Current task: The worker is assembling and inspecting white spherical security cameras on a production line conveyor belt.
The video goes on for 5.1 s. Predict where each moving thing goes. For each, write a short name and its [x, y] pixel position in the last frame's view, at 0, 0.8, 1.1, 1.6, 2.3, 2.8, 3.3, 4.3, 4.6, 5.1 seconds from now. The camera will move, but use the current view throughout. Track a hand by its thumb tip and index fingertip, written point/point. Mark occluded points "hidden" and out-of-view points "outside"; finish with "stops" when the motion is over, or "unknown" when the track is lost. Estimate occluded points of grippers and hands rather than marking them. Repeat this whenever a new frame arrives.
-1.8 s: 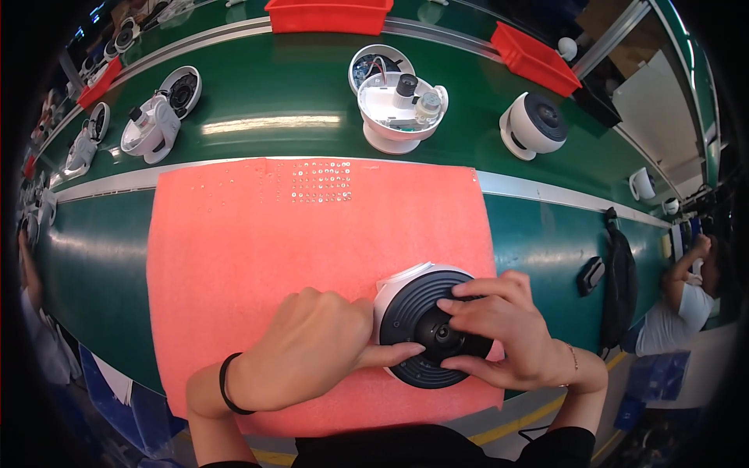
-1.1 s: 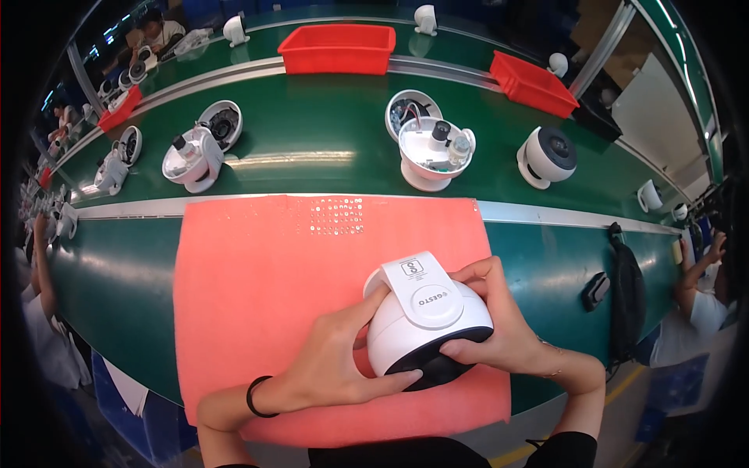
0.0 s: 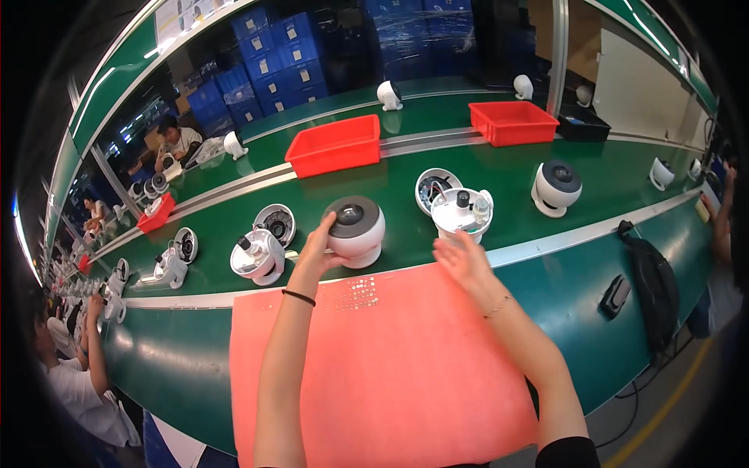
white spherical security camera: [461, 213] [427, 331] [433, 367] [397, 369] [400, 380] [387, 388] [363, 398] [306, 431] [295, 428] [281, 426]
left hand: [331, 210]/[344, 219] [316, 360]/[366, 375] [316, 418]/[350, 401] [290, 435]/[322, 410] [322, 411]/[333, 406] [314, 412]/[320, 388] [288, 408]/[290, 394] [239, 415]/[241, 384] [235, 440]/[235, 399] [227, 438]/[211, 408]
right hand: [453, 231]/[449, 233] [458, 317]/[433, 304] [436, 335]/[423, 318] outside [383, 404]/[378, 348] [360, 403]/[360, 356] [342, 391]/[338, 358] [284, 435]/[293, 411] [268, 431]/[278, 407] [256, 425]/[266, 404]

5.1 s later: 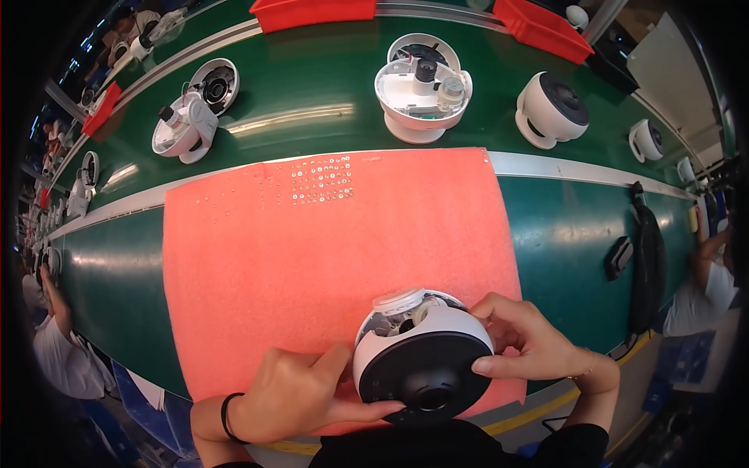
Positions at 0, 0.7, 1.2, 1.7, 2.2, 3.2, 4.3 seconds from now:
white spherical security camera: [423, 356] [378, 371] [341, 370] [306, 363] [275, 359] [203, 350] [150, 314]
left hand: [390, 410]/[337, 368] [342, 435]/[332, 363] [283, 430]/[275, 366] [276, 416]/[256, 367] [249, 391]/[222, 354] [193, 369]/[169, 338] [145, 358]/[133, 270]
right hand: [471, 374]/[468, 334] [439, 381]/[425, 347] [392, 391]/[389, 352] [342, 406]/[346, 372] [308, 375]/[320, 352] [203, 408]/[174, 360] [167, 368]/[178, 275]

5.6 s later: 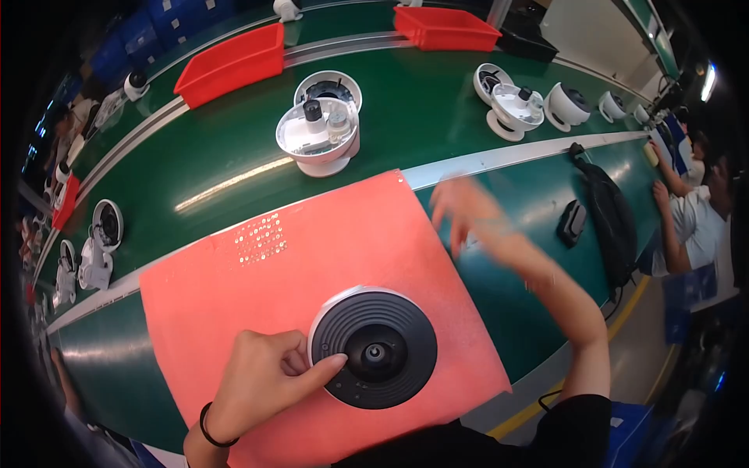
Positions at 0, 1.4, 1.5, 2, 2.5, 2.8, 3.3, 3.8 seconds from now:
white spherical security camera: [373, 347] [310, 376] [306, 375] [278, 383] [236, 388] [245, 392] [169, 327] [116, 222]
left hand: [330, 361]/[306, 369] [287, 414]/[256, 401] [285, 405]/[248, 396] [265, 408]/[228, 397] [244, 404]/[211, 391] [236, 404]/[246, 359] [174, 356]/[167, 274] [91, 226]/[130, 184]
right hand: [459, 199]/[460, 194] [362, 393]/[388, 377] [351, 376]/[387, 367] [322, 397]/[336, 361] [259, 431]/[224, 392] [260, 406]/[270, 336] [188, 354]/[202, 247] [140, 280]/[152, 171]

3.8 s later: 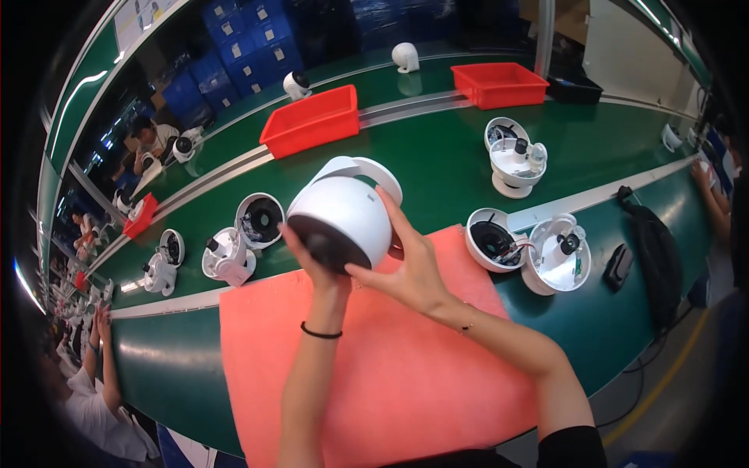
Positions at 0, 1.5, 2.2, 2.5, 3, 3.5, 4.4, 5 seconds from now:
white spherical security camera: [343, 219] [354, 195] stops
white spherical security camera: [516, 164] [486, 109] [351, 331] [340, 342] [299, 402] [275, 403] [244, 405] [233, 401]
left hand: [279, 222]/[315, 199] [303, 312]/[330, 301] [283, 404]/[319, 406] [270, 415]/[308, 422] [264, 438]/[278, 436] [256, 422]/[254, 415] [226, 428]/[216, 403] [220, 419]/[200, 408]
right hand: [353, 271]/[385, 187] [527, 131]/[533, 125] [392, 319]/[387, 308] outside/[274, 456] outside [277, 428]/[277, 391] [263, 412]/[271, 392] [242, 384]/[256, 379]

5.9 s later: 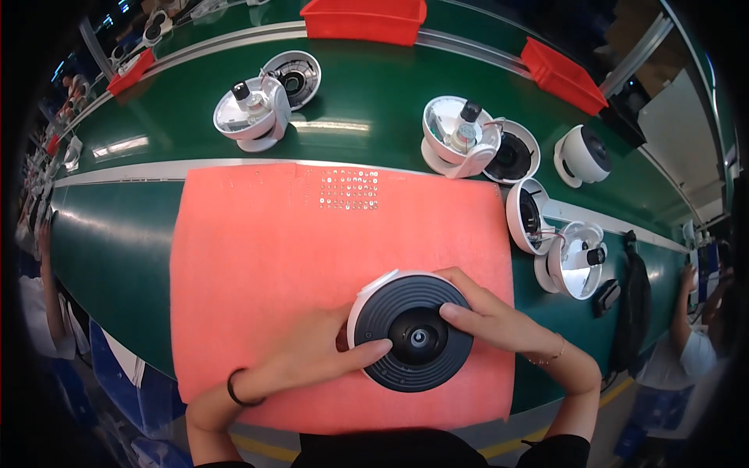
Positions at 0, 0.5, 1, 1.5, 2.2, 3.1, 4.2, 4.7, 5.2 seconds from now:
white spherical security camera: [411, 331] [384, 240] [340, 104] [390, 112] [420, 116] [580, 161] stops
white spherical security camera: [461, 137] [461, 137] [461, 137] [467, 135] [518, 99] [275, 207] [290, 317] [301, 334] [300, 327]
left hand: [384, 355]/[357, 323] [319, 305]/[309, 198] [267, 80]/[315, 75] [371, 71]/[374, 90] [396, 92]/[380, 103] [221, 202]/[260, 197] [241, 338]/[264, 327] [234, 343]/[243, 328] [259, 357]/[232, 311]
right hand: [434, 329]/[428, 284] [356, 310]/[400, 193] [309, 141]/[381, 91] [455, 148]/[497, 118] [496, 125]/[532, 101] [412, 275]/[387, 246] [338, 414]/[320, 380] [309, 369]/[328, 313] [323, 333]/[347, 309]

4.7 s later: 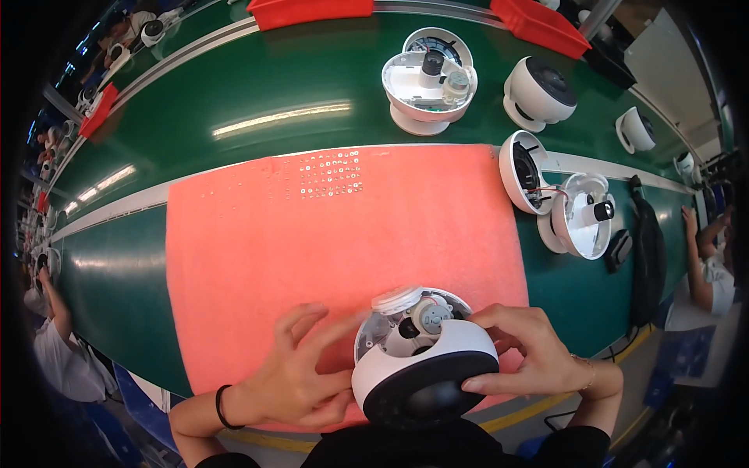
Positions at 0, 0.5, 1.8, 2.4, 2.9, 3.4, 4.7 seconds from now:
white spherical security camera: [424, 356] [424, 350] [424, 344] [407, 261] [286, 81] [338, 80] [397, 79]
white spherical security camera: [428, 89] [428, 89] [428, 89] [428, 89] [428, 89] [555, 107] [421, 225]
left hand: [347, 390]/[350, 371] [392, 396]/[341, 362] [389, 375]/[345, 338] [381, 332]/[352, 202] [210, 115]/[263, 66] [309, 42]/[316, 66] [266, 214]/[345, 217]
right hand: [464, 389]/[458, 329] [460, 350]/[468, 317] [443, 359]/[434, 303] [411, 314]/[441, 197] [281, 172]/[362, 34] [506, 72]/[537, 54] [475, 180]/[435, 127]

